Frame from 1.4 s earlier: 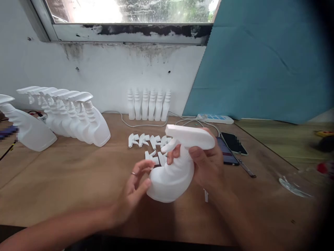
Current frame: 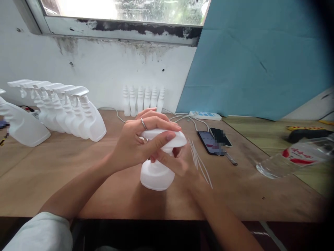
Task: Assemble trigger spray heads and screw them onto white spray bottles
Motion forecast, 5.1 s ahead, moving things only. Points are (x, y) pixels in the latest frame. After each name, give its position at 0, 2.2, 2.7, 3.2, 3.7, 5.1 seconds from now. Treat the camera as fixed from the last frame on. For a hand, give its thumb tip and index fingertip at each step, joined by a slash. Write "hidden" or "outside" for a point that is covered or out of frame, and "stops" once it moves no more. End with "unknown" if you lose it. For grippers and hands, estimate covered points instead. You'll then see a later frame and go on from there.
white spray bottle with trigger head: (158, 166) (51, 130) stops
white trigger spray head: (129, 135) (129, 135) (130, 134) (130, 141) (150, 169) (152, 170)
small white ring gasket: hidden (179, 144) (177, 142) (171, 139) (155, 167) hidden
left hand: (178, 137)/(181, 136) (93, 150)/(88, 143) (135, 143)/(134, 130) (132, 142)/(131, 135) (149, 174)/(152, 164) (150, 176)/(153, 171)
right hand: (156, 154)/(155, 135) (199, 160)/(196, 161) (177, 143)/(173, 142) (175, 140)/(171, 139) (162, 169)/(155, 170) (172, 154)/(168, 153)

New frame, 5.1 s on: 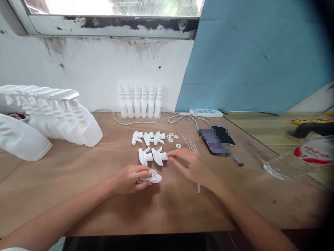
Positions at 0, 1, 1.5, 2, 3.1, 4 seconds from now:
translucent dip tube: hidden (212, 171) (175, 127) (171, 136) (169, 138) (164, 138)
left hand: (150, 184)/(153, 179) (151, 183)/(153, 180) (150, 183)/(151, 169) (151, 185)/(150, 169) (152, 187)/(151, 174) (154, 187)/(153, 177)
right hand: (173, 159)/(168, 158) (207, 165)/(211, 169) (168, 140)/(173, 151) (158, 145)/(168, 160) (157, 148)/(165, 163) (150, 155)/(159, 170)

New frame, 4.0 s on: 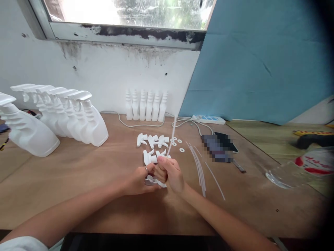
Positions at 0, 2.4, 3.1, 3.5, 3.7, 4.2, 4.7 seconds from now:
white plastic bottle: (129, 105) (149, 135) (173, 173) (174, 175) (173, 174) stops
white trigger spray head: (156, 181) hidden (182, 131) (181, 134) (174, 133) stops
left hand: (160, 188)/(158, 179) (139, 142)/(141, 129) (158, 181)/(160, 163) (177, 136)/(180, 126) (172, 135)/(169, 130) (169, 137)/(169, 131) (169, 136)/(167, 132)

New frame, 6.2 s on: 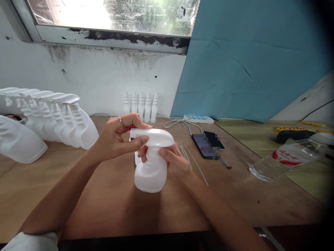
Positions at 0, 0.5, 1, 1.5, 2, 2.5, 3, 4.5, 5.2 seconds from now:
white plastic bottle: (151, 173) (153, 177) (144, 193) (38, 151) (35, 143) stops
white trigger spray head: (153, 138) (154, 138) (139, 156) outside (1, 107) stops
white trigger spray head: (137, 158) (137, 158) (137, 158) (137, 158) (137, 158) (148, 159) (145, 167) (142, 172) (138, 174)
small white ring gasket: (174, 149) (174, 149) (174, 149) (174, 149) (174, 149) (173, 148) (159, 157) hidden hidden
left hand: (147, 139)/(146, 135) (141, 142)/(144, 128) (130, 200)/(130, 178) (48, 167)/(26, 166) (46, 154)/(9, 155) (144, 173)/(143, 158) (142, 174)/(146, 167) (143, 178)/(146, 174) (142, 180)/(148, 169)
right hand: (159, 152)/(149, 146) (148, 160)/(144, 150) (132, 184)/(119, 161) (161, 193)/(153, 176) (179, 182)/(170, 180) (173, 149)/(172, 150) (159, 157)/(158, 159) (175, 148)/(170, 146) (202, 162)/(202, 163)

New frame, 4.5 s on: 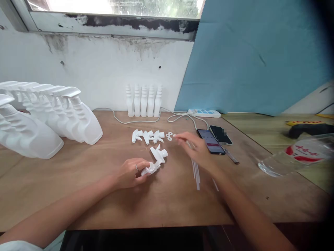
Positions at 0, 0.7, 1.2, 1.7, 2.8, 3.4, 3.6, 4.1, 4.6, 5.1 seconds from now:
white plastic bottle: (130, 101) (130, 101) (130, 101) (130, 101) (130, 101) (130, 101) (130, 101) (128, 102) (127, 125) (125, 126)
white trigger spray head: (150, 169) (148, 170) (148, 170) hidden (146, 167) (186, 133) (200, 131) (207, 129) (213, 129) (219, 129)
translucent dip tube: (214, 181) (208, 156) (167, 125) (161, 130) (146, 132) (157, 113) (172, 114) (176, 112) (174, 121) (175, 124)
right hand: (181, 143)/(176, 141) (210, 158)/(210, 159) (165, 139)/(164, 152) (148, 141)/(157, 157) (145, 151)/(149, 148) (186, 132)/(185, 129) (200, 129)/(200, 128) (206, 128)/(206, 127) (210, 130)/(213, 124) (216, 130)/(219, 124)

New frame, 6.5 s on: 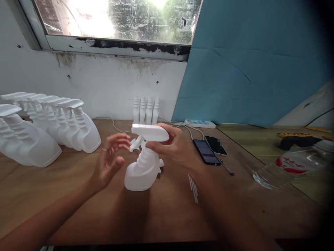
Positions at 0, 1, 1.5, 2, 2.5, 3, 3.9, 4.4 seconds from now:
white plastic bottle: (142, 171) (136, 177) (135, 180) (135, 181) (136, 182) (137, 186) (134, 199) (51, 149)
white trigger spray head: (8, 111) (8, 111) (8, 111) (8, 111) (8, 111) (8, 111) (8, 111) (13, 116)
white trigger spray head: (149, 133) (136, 138) (136, 141) (135, 143) (134, 144) (133, 148) (123, 156) (17, 116)
left hand: (125, 159)/(129, 138) (135, 137)/(131, 139) (134, 141)/(127, 146) (134, 145)/(130, 146) (134, 147)/(131, 147) (133, 152)/(128, 151) (114, 199)/(115, 186) (50, 162)/(38, 155)
right hand: (146, 145)/(149, 137) (133, 153)/(132, 145) (134, 160)/(132, 149) (134, 161)/(132, 151) (135, 163)/(130, 155) (132, 169)/(134, 156) (119, 191)/(112, 153) (177, 152)/(178, 143)

